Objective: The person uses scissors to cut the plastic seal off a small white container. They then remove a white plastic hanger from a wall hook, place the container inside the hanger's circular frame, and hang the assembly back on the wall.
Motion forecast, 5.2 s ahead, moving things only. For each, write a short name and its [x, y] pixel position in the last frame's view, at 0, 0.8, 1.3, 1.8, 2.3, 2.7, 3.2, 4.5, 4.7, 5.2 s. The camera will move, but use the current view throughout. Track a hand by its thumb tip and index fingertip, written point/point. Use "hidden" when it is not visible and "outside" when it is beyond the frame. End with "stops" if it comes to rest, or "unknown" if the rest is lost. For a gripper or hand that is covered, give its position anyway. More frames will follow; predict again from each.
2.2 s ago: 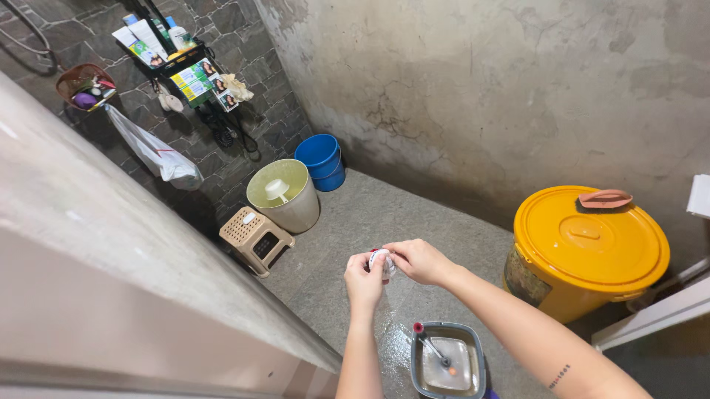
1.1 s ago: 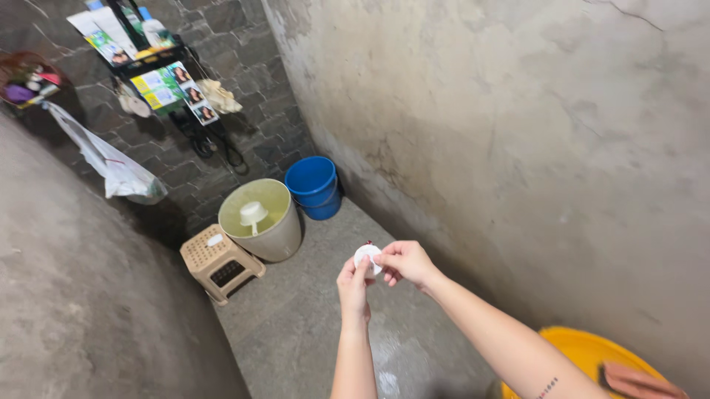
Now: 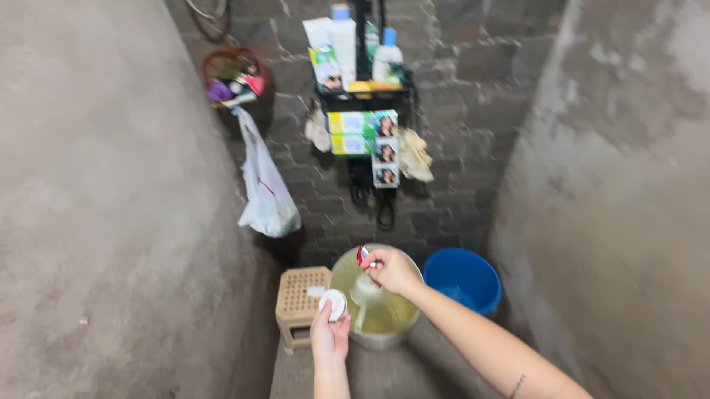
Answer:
small round white container: [333, 304] [274, 248] [281, 244] [349, 233] [415, 231] [404, 227] [405, 221] [412, 223] [413, 223] [378, 245]
red wrapper scrap: [364, 257] [276, 149] hidden hidden hidden hidden hidden hidden hidden hidden
left hand: [327, 302]/[332, 296] [268, 245]/[273, 242] [278, 241]/[282, 239] [346, 228]/[348, 227] [412, 226]/[408, 222] [400, 208]/[393, 215] [401, 202]/[399, 215] [407, 206]/[397, 215] [407, 207]/[396, 216] [368, 227]/[371, 238]
right hand: [365, 270]/[363, 267] [281, 177]/[277, 155] [278, 190]/[272, 180] [418, 220]/[416, 216] [447, 152]/[445, 147] [450, 172]/[446, 169] [454, 168]/[450, 164] [443, 156]/[438, 152] stops

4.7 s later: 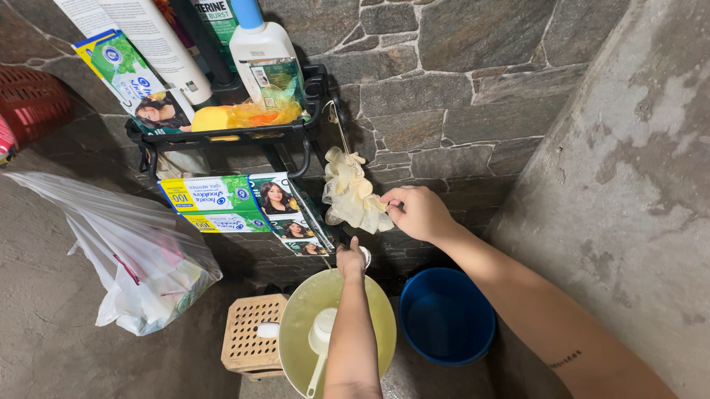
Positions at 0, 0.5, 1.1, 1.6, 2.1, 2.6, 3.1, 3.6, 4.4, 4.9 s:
small round white container: [364, 257] [320, 292] [335, 309] [366, 307] [398, 306] [358, 347] [309, 344] [315, 312] [302, 335] outside
black-handled scissors: hidden hidden hidden hidden hidden hidden hidden [346, 121] [293, 321] outside
left hand: [355, 238]/[343, 245] [304, 271]/[311, 280] [332, 291]/[327, 285] [395, 257]/[351, 245] [398, 286]/[363, 270] [353, 329]/[327, 322] [300, 325]/[298, 325] [305, 293]/[306, 285] [296, 313]/[306, 299] outside
right hand: [390, 209]/[383, 199] [389, 202]/[382, 193] [380, 215]/[373, 208] [394, 226]/[387, 221] [396, 227]/[390, 221] [390, 235]/[386, 228] [392, 227]/[386, 221] [348, 144]/[359, 124] [354, 226]/[373, 233] outside

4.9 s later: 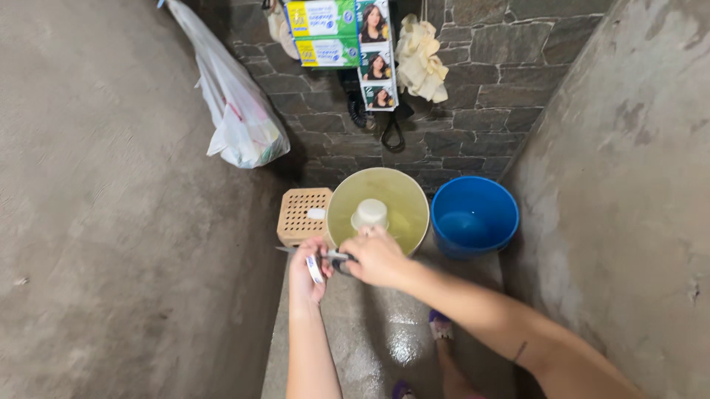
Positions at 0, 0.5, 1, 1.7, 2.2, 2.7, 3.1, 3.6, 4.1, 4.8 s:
small round white container: [314, 268] [324, 294] [360, 243] [365, 244] [367, 241] [369, 240] [369, 241] [369, 242] [367, 241] [355, 265]
black-handled scissors: [331, 258] [340, 291] [372, 239] [378, 236] [380, 234] [382, 234] [382, 234] [383, 235] [381, 234] [361, 258]
left hand: [311, 247]/[319, 239] [320, 275]/[326, 266] [355, 226]/[360, 220] [361, 228]/[364, 222] [364, 225]/[367, 220] [365, 224]/[368, 219] [365, 225]/[369, 219] [365, 226]/[369, 220] [363, 225]/[367, 219] [351, 248]/[354, 239]
right hand: [348, 263]/[342, 250] [346, 291]/[340, 279] [410, 151]/[417, 138] [420, 122]/[421, 120] [420, 121]/[421, 120] [421, 121]/[423, 120] [421, 122]/[422, 122] [421, 121]/[422, 122] [419, 120]/[425, 115] [375, 266]/[364, 251]

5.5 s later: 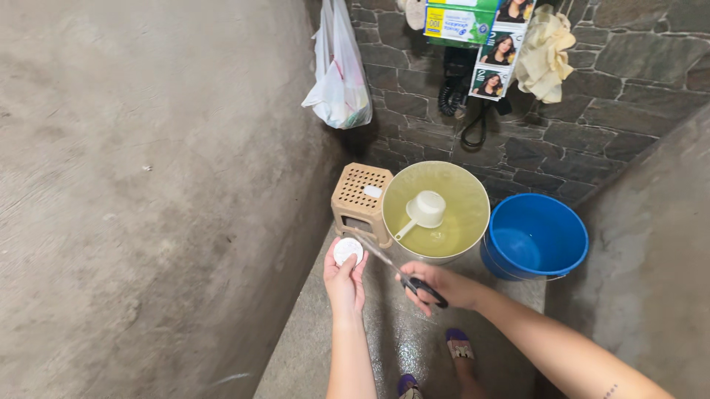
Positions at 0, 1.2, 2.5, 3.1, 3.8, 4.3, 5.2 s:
small round white container: [348, 253] [391, 264] [396, 273] [385, 271] [374, 273] [368, 283] hidden
black-handled scissors: [399, 272] [419, 244] [411, 256] [396, 261] [375, 259] [380, 267] [398, 284]
left hand: [352, 256]/[339, 238] [393, 264]/[383, 246] [380, 268]/[381, 269] [372, 265]/[373, 264] [364, 275]/[360, 274] [351, 274]/[349, 282] [394, 286]/[391, 288]
right hand: [412, 298]/[397, 278] [407, 268]/[416, 246] [400, 277]/[408, 262] [382, 280]/[388, 265] [382, 276]/[372, 258] [369, 283]/[374, 273] [419, 281]/[403, 275]

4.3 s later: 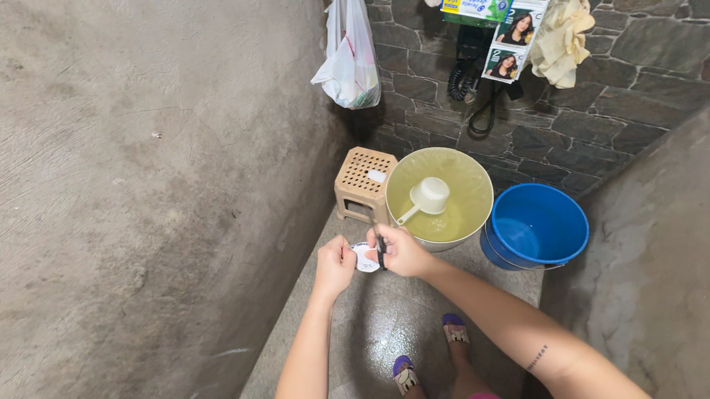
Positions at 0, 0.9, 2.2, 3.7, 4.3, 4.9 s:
small round white container: [365, 257] hidden [427, 224] [408, 154] [369, 157] [337, 184]
black-handled scissors: [378, 241] [395, 259] [482, 181] [422, 130] [388, 138] [358, 160]
left hand: [348, 249]/[346, 256] [389, 262]/[387, 264] [413, 226]/[418, 232] [412, 173]/[406, 162] [372, 176]/[363, 169] [318, 178]/[326, 162]
right hand: [367, 256]/[372, 247] [415, 257]/[400, 250] [494, 183]/[486, 176] [408, 150]/[410, 139] [371, 158]/[381, 147] [364, 182]/[353, 161]

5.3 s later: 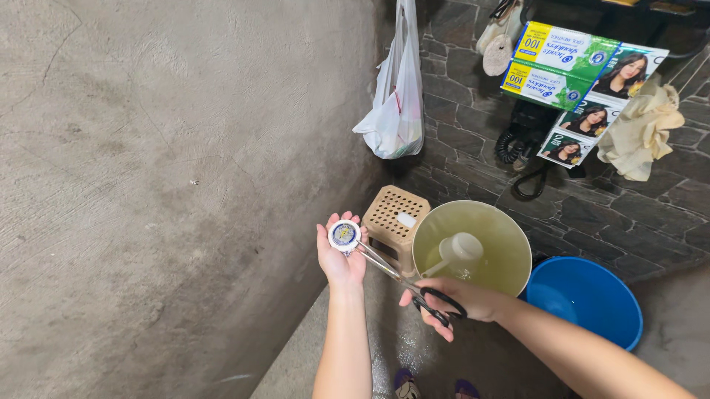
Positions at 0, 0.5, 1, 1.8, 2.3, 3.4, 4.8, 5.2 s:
small round white container: [344, 235] [342, 238] [362, 244] [366, 257] [371, 247] [371, 246] stops
black-handled scissors: [408, 285] [405, 287] [399, 270] [394, 242] [357, 240] [353, 233] [376, 249] [367, 237]
left hand: [318, 228]/[336, 217] [319, 228]/[335, 221] [340, 231]/[354, 224] [347, 240]/[379, 222] [356, 231]/[364, 230] [390, 252]/[369, 229] [389, 256]/[374, 231] [387, 249]/[372, 226]
right hand: [428, 295]/[404, 305] [424, 296]/[399, 306] [412, 285]/[387, 282] [399, 256]/[399, 265] [380, 260]/[371, 241] [390, 245]/[392, 239] [384, 243]/[388, 241] [379, 248]/[389, 246]

